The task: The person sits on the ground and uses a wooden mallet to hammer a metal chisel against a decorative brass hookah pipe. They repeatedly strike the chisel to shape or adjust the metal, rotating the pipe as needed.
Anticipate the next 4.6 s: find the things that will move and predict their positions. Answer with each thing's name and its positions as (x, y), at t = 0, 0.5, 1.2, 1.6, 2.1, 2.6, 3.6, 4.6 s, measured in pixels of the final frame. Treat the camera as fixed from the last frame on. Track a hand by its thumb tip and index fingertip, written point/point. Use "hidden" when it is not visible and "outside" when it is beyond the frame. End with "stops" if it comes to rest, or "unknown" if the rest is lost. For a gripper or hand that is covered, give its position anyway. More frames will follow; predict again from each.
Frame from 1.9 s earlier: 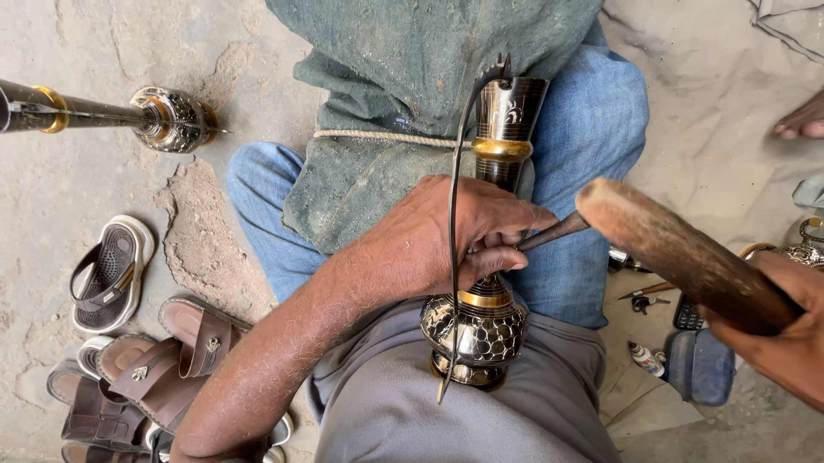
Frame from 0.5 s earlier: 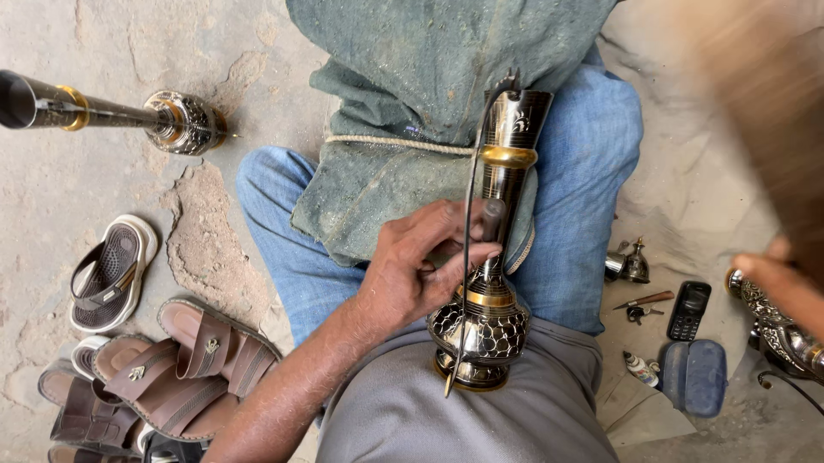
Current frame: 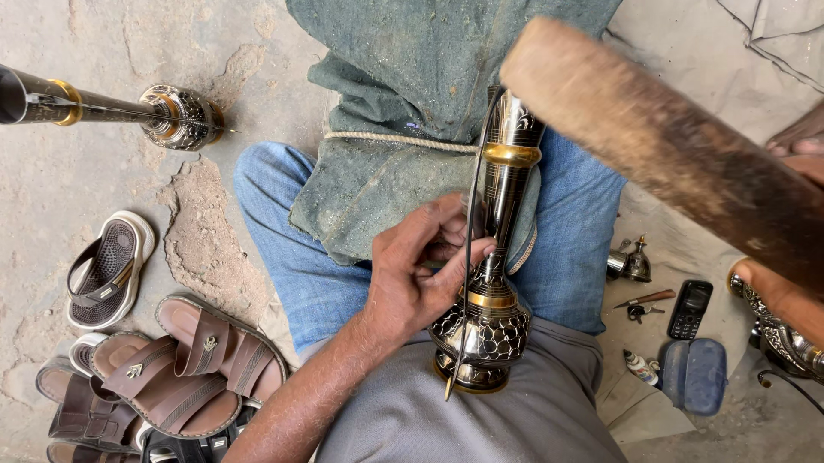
wooden mallet: (676, 154) (674, 183) (757, 121) (793, 187) (780, 204) (683, 191) (692, 138) (706, 287)
metal chisel: (476, 225) (484, 215) (490, 223) (480, 166) (531, 160) (541, 146) (558, 138) (537, 147)
left hand: (488, 249)/(472, 201) (495, 247)/(476, 202) (495, 253)/(477, 206) (488, 199)/(481, 139) (527, 189)/(546, 150) (530, 185)/(537, 129) (542, 175)/(554, 128) (535, 178)/(538, 130)
right hand: (732, 247)/(755, 201) (737, 225)/(757, 180) (726, 234)/(741, 196) (723, 253)/(746, 207) (662, 277)/(682, 237) (683, 283)/(692, 238) (699, 244)/(706, 206) (676, 266)/(712, 240)

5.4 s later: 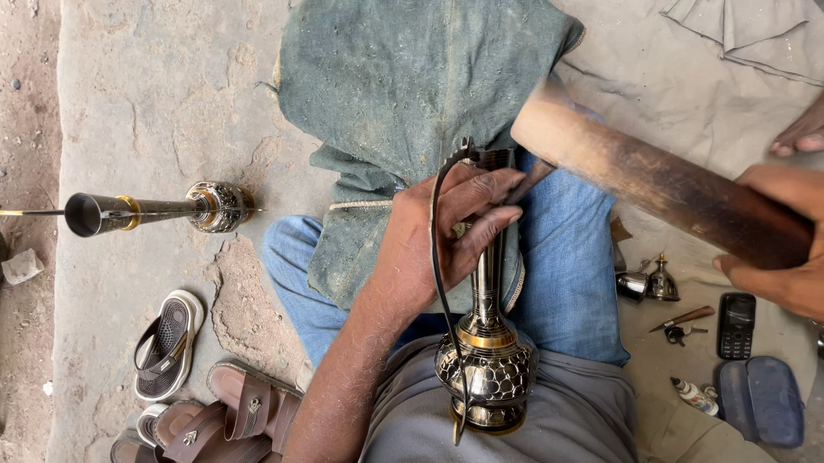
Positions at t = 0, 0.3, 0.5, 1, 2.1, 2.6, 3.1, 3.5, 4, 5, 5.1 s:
wooden mallet: (663, 180) (668, 158) (668, 165) (765, 76) (703, 228) (812, 336) (731, 172) outside (797, 32) (541, 49) (519, 73)
metal chisel: (525, 186) (515, 184) (507, 185) (488, 184) (530, 201) (500, 202) (518, 198) (511, 183) (492, 174) (470, 184) (469, 184)
left hand: (518, 217)/(514, 172) (513, 218)/(503, 175) (506, 220)/(496, 178) (501, 219)/(481, 183) (520, 229)/(523, 184) (499, 233)/(500, 190) (506, 226)/(515, 181) (504, 219)/(504, 176) (495, 214)/(481, 167) (486, 216)/(464, 171) (488, 216)/(466, 172)
right hand: (711, 266)/(708, 220) (720, 246)/(729, 201) (739, 230)/(740, 190) (757, 224)/(776, 203) (721, 300)/(749, 291) (753, 276)/(777, 260) (773, 267)/(790, 241) (777, 226)/(781, 190) (788, 171)/(770, 127) (714, 26)/outside (681, 23)/(577, 4)

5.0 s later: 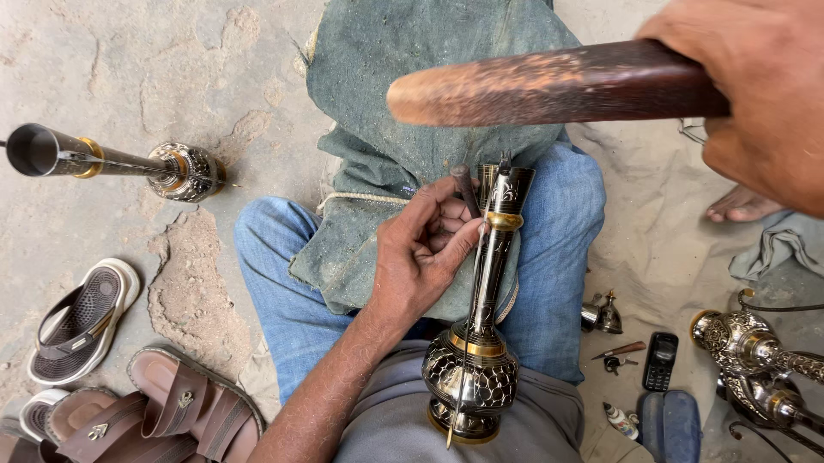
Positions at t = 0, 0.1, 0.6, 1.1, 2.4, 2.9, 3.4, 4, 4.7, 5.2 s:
wooden mallet: (560, 86) (536, 103) (479, 155) (690, 45) (629, 210) (631, 205) (690, 193) (632, 282) (630, 211) (758, 220)
metal chisel: (469, 197) (468, 197) (472, 218) (404, 226) (485, 222) (515, 223) (533, 232) (542, 246) (482, 219) (437, 211)
left hand: (479, 230)/(464, 183) (481, 230)/(467, 184) (486, 242)/(469, 202) (422, 246)/(405, 211) (495, 254)/(486, 208) (506, 253)/(514, 207) (516, 260)/(536, 215) (520, 265)/(548, 229) (490, 249)/(480, 203) (461, 243)/(444, 200)
right hand: (707, 102)/(636, 49) (682, 93)/(602, 55) (598, 105)/(563, 97) (682, 98)/(644, 45) (673, 271)/(682, 237) (655, 284)/(670, 261) (642, 303)/(663, 280) (627, 356)/(651, 352) (678, 246)/(689, 213) (670, 251)/(701, 205)

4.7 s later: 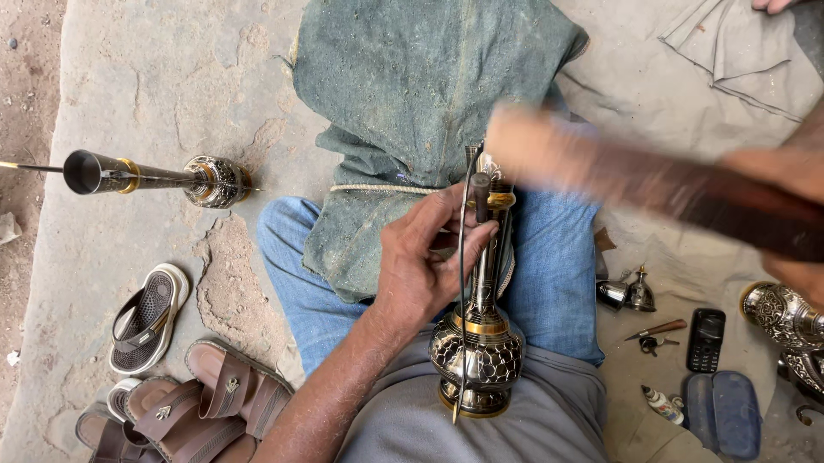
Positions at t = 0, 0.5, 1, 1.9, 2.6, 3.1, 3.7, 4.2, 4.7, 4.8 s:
wooden mallet: (657, 180) (808, 175) (682, 156) (692, 251) outside (691, 202) (676, 166) (656, 225) (668, 241) (724, 174)
metal chisel: (482, 201) (438, 196) (447, 217) (481, 203) (508, 191) (494, 205) (473, 212) (492, 221) (505, 221) (517, 208)
left hand: (492, 230)/(477, 184) (463, 227)/(444, 186) (470, 231)/(451, 215) (498, 224)/(489, 196) (514, 221)/(502, 176) (503, 237)/(487, 195) (492, 234)/(471, 194) (498, 247)/(488, 210) (510, 247)/(513, 198) (513, 245)/(515, 198)
right hand: (714, 212)/(726, 175) (704, 219)/(738, 166) (650, 306)/(690, 215) (714, 389)/(752, 282) (789, 278)/outside (744, 248)/(767, 228) (715, 250)/(737, 234) (721, 245)/(742, 234) (704, 281)/(724, 267) (701, 285)/(722, 271)

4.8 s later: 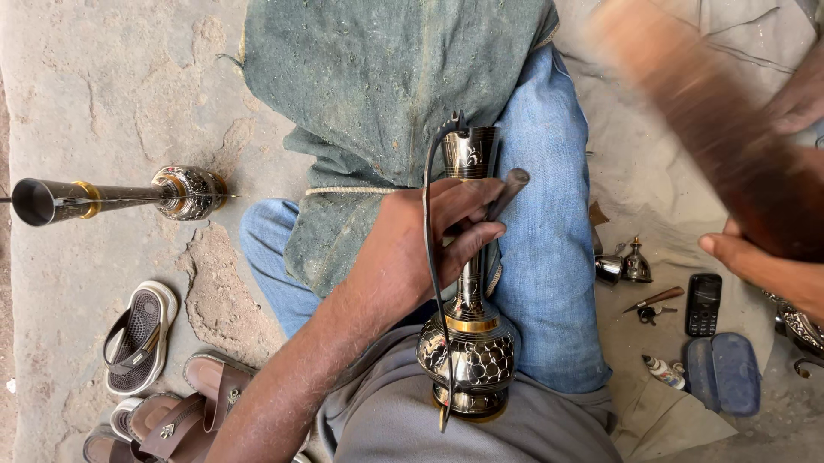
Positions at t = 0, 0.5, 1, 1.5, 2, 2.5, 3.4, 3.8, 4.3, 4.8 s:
wooden mallet: (715, 135) (682, 217) (672, 265) (723, 241) (653, 134) (741, 81) (764, 101) (688, 244) (654, 279) (695, 326)
metal chisel: (503, 197) (528, 205) (545, 227) (486, 186) (471, 183) (473, 188) (365, 210) (605, 307) (568, 263) (557, 281)
left hand: (502, 236)/(500, 186) (513, 244)/(528, 198) (517, 255)/(546, 220) (487, 228)/(488, 176) (479, 222)/(465, 169) (481, 229)/(464, 176) (394, 224)/(372, 199) (537, 278)/(570, 279) (552, 246)/(536, 238) (557, 271)/(534, 269)
right hand: (696, 252)/(716, 235) (686, 278)/(706, 262) (658, 316)/(678, 297) (655, 303)/(673, 305) (688, 188)/(713, 183) (696, 156)/(720, 140) (709, 211)/(738, 180) (645, 322)/(661, 307) (606, 298)/(627, 297) (618, 308)/(640, 309)

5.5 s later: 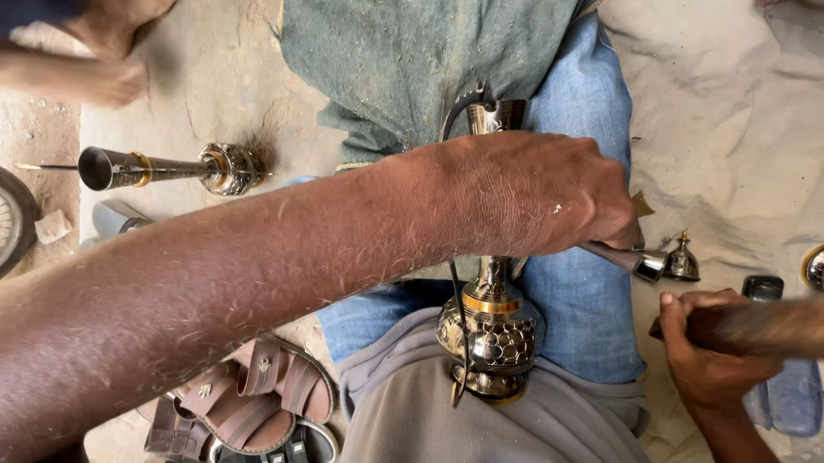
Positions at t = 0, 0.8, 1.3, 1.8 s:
wooden mallet: (753, 329) (752, 329) (765, 355) (760, 369)
metal chisel: (612, 256) (593, 255) (594, 263) (592, 267)
left hand: (613, 231)/(589, 230) (597, 226)/(578, 230) (587, 249)/(560, 233) (572, 246)/(550, 237)
right hand: (670, 295)/(690, 299) (660, 282)/(680, 285) (678, 286)/(707, 286) (675, 274)/(703, 284)

